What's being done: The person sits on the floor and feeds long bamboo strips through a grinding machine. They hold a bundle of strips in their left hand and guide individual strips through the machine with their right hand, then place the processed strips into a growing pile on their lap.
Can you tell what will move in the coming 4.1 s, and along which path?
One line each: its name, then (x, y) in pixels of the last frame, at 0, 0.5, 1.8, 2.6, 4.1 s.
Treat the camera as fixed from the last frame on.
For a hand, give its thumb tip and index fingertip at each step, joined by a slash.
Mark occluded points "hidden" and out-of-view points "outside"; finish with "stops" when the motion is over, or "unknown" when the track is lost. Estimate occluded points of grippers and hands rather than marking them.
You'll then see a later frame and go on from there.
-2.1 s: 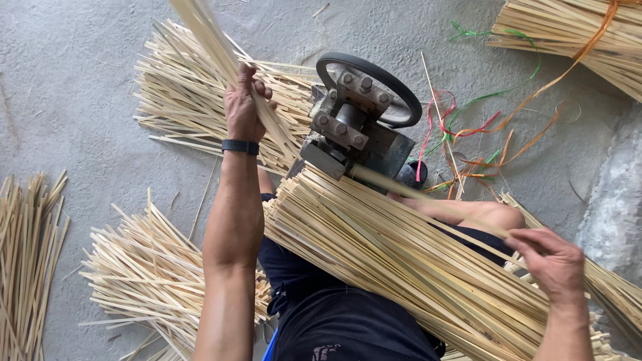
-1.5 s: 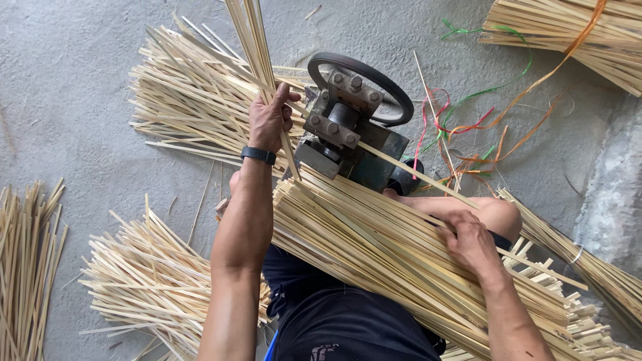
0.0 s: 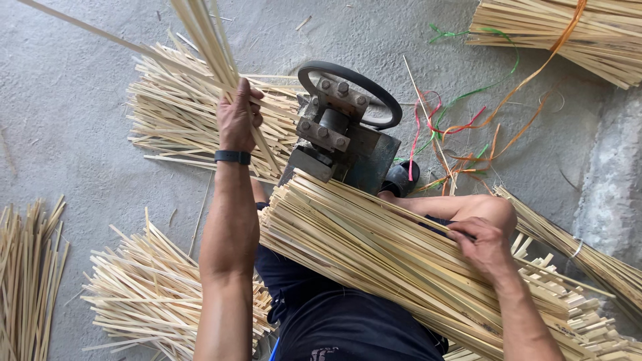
bunch of thin pale bamboo strips: (226, 72) (212, 76) (188, 68) (218, 67) (193, 71)
long bamboo strip: (471, 239) (471, 200) hidden hidden hidden
long bamboo strip: hidden hidden (465, 199) (159, 46) hidden
left hand: (241, 80)/(245, 89) (237, 88)/(239, 91) (205, 75)/(217, 79) (237, 81)/(247, 91) (216, 76)/(223, 86)
right hand: (449, 233)/(450, 226) (522, 230)/(523, 225) (484, 203)/(484, 199) (492, 221)/(493, 214) (458, 205)/(463, 192)

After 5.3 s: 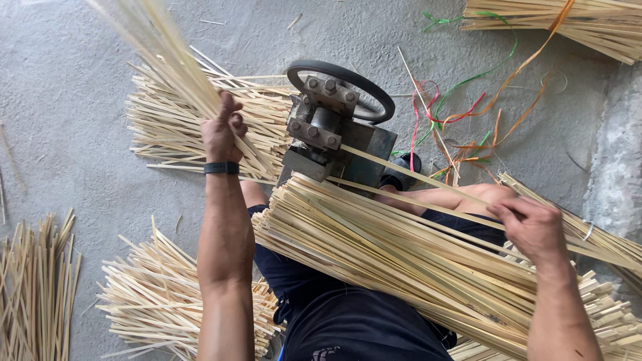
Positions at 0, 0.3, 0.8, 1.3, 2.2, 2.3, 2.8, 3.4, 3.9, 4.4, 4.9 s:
bunch of thin pale bamboo strips: (196, 85) (218, 87) (236, 88) (191, 87) (188, 91) (178, 92) (221, 90) (191, 88) (211, 90) (221, 91) (220, 87)
long bamboo strip: (487, 205) (430, 175) (274, 115) hidden hidden hidden hidden hidden hidden hidden hidden
long bamboo strip: hidden hidden (464, 225) (463, 194) (120, 76) hidden hidden hidden hidden hidden hidden
long bamboo strip: hidden hidden hidden hidden (488, 201) (481, 198) (375, 158) (151, 73) hidden hidden hidden
long bamboo strip: hidden hidden hidden hidden hidden hidden hidden (490, 204) (374, 158) hidden hidden
long bamboo strip: hidden hidden hidden hidden hidden hidden hidden hidden hidden (373, 158) (173, 72)
left hand: (225, 97)/(226, 98) (253, 102)/(243, 100) (260, 94)/(260, 93) (206, 87)/(213, 96) (204, 91)/(211, 97) (196, 92)/(204, 103) (250, 101)/(247, 101) (205, 87)/(213, 97) (241, 101)/(233, 97) (247, 99)/(243, 98) (241, 93)/(244, 95)
right hand: (495, 204)/(499, 199) (480, 194)/(482, 190) (445, 221)/(447, 209) (461, 192)/(463, 188) (499, 199)/(506, 199) (497, 196)/(503, 197) (438, 203)/(442, 195) (503, 212)/(506, 206) (460, 202)/(470, 185) (437, 194)/(446, 172) (429, 232)/(434, 220)

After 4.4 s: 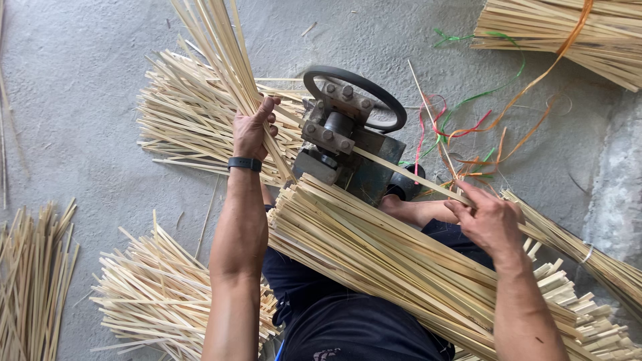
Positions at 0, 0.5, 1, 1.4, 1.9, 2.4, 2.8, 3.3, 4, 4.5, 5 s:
bunch of thin pale bamboo strips: (243, 88) (243, 84) (250, 64) (196, 88) (241, 94) (231, 93) (208, 93) (236, 92) (187, 105) (110, 224) (115, 294)
long bamboo strip: (386, 164) (198, 66) hidden hidden hidden hidden hidden hidden hidden hidden hidden
long bamboo strip: hidden hidden hidden (489, 222) (417, 171) (206, 75) hidden hidden hidden hidden hidden
long bamboo strip: hidden hidden hidden hidden hidden (483, 214) (463, 198) (384, 162) hidden hidden hidden
left hand: (268, 98)/(263, 96) (262, 92)/(264, 94) (252, 53)/(256, 61) (218, 93)/(220, 100) (270, 92)/(264, 87) (248, 86)/(248, 81) (230, 90)/(228, 88) (268, 92)/(260, 83) (224, 82)/(231, 92) (169, 248)/(144, 261) (284, 241)/(293, 248)
right hand: (448, 204)/(457, 182) (436, 242)/(441, 230) (437, 232)/(437, 223) (522, 235)/(524, 231) (477, 205)/(485, 197) (507, 222)/(509, 218) (470, 198)/(472, 195) (454, 197)/(461, 192) (434, 237)/(438, 231) (440, 231)/(445, 224) (416, 208)/(418, 196)

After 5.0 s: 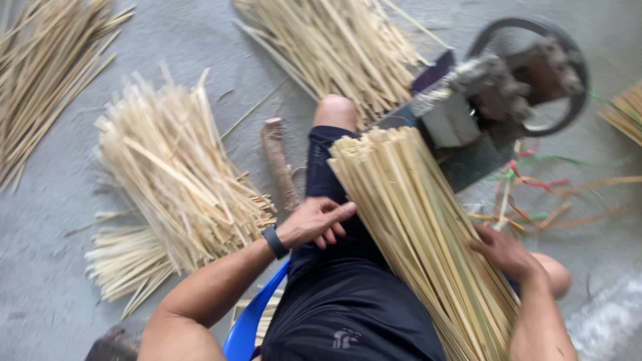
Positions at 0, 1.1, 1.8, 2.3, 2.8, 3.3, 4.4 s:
long bamboo strip: hidden (568, 264) (463, 70) outside hidden hidden hidden
long bamboo strip: hidden hidden hidden (596, 290) (533, 214) outside hidden
long bamboo strip: hidden hidden hidden hidden hidden (542, 308) (460, 78)
left hand: (348, 208)/(342, 218) (426, 174)/(429, 160) (469, 43)/(472, 41) (425, 32)/(429, 24) (478, 56)/(461, 63) (454, 48)/(458, 59) (461, 51)/(461, 58)
right hand: (465, 244)/(467, 235) (577, 283)/(582, 279) (520, 266)/(524, 262) (602, 294)/(600, 292) (573, 274)/(589, 270) (537, 300)/(537, 295) (524, 292)/(526, 285)

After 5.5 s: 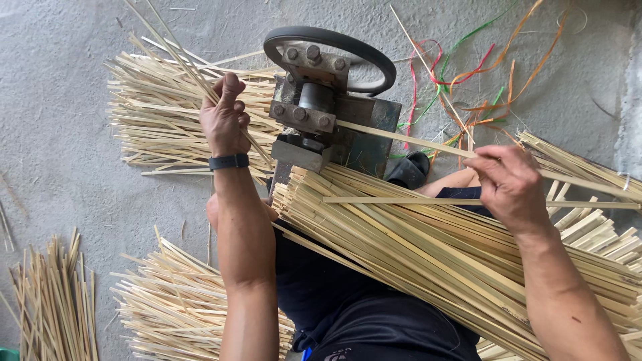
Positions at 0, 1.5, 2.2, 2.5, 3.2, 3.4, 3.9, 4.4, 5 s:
bunch of thin pale bamboo strips: (201, 80) (197, 79) (164, 80) (202, 77) (205, 75) (200, 75) (188, 75) (170, 60) (157, 50)
long bamboo strip: (481, 157) (127, 60) hidden hidden hidden hidden hidden hidden hidden
long bamboo strip: hidden hidden (468, 154) (272, 101) hidden hidden hidden hidden hidden
long bamboo strip: hidden hidden hidden hidden hidden hidden (492, 189) (475, 154) (157, 77)
left hand: (227, 76)/(231, 80) (210, 71)/(220, 78) (181, 80)/(191, 87) (212, 68)/(220, 80) (215, 67)/(221, 73) (211, 66)/(213, 75) (199, 67)/(206, 76) (220, 75)/(217, 76) (191, 78)/(202, 81)
right hand: (471, 160)/(473, 153) (453, 217)/(452, 208) (441, 158)/(444, 145) (439, 201)/(439, 197) (450, 233)/(472, 196) (472, 189)/(479, 181) (506, 194)/(509, 189) (455, 170)/(458, 156) (484, 184)/(486, 178)

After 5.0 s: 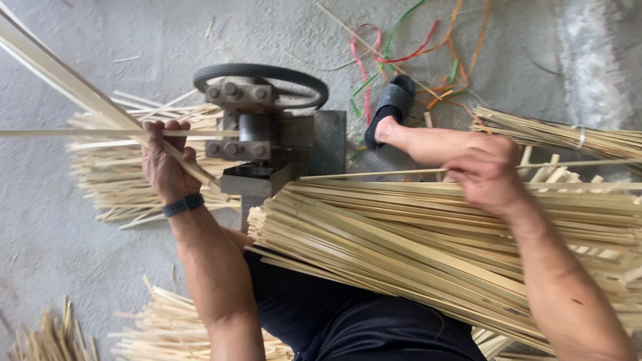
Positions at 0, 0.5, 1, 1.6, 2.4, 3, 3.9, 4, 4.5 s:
bunch of thin pale bamboo strips: (105, 108) (97, 128) (142, 134) (130, 152) (130, 106) (104, 123) (119, 114) (91, 124) (136, 117)
long bamboo strip: (466, 169) (461, 145) (324, 139) hidden hidden hidden hidden hidden hidden
long bamboo strip: hidden hidden hidden (479, 191) (222, 131) hidden hidden hidden hidden
long bamboo strip: hidden hidden hidden hidden hidden (444, 153) (53, 135) hidden hidden
long bamboo strip: hidden hidden hidden hidden hidden hidden (452, 150) (437, 149) (184, 133)
left hand: (145, 127)/(158, 127) (138, 137)/(154, 143) (151, 128)/(163, 130) (111, 140)/(125, 134) (168, 116)/(176, 124) (133, 128)/(153, 124) (141, 122)/(156, 118) (115, 134)/(140, 125) (159, 117)/(169, 123)
right hand: (451, 174)/(450, 167) (451, 148)/(452, 141) (390, 192)/(393, 177) (429, 188)/(430, 183) (428, 179)/(429, 175) (441, 151)/(441, 145) (458, 146)/(463, 146) (433, 148)/(432, 146) (435, 189)/(434, 185)

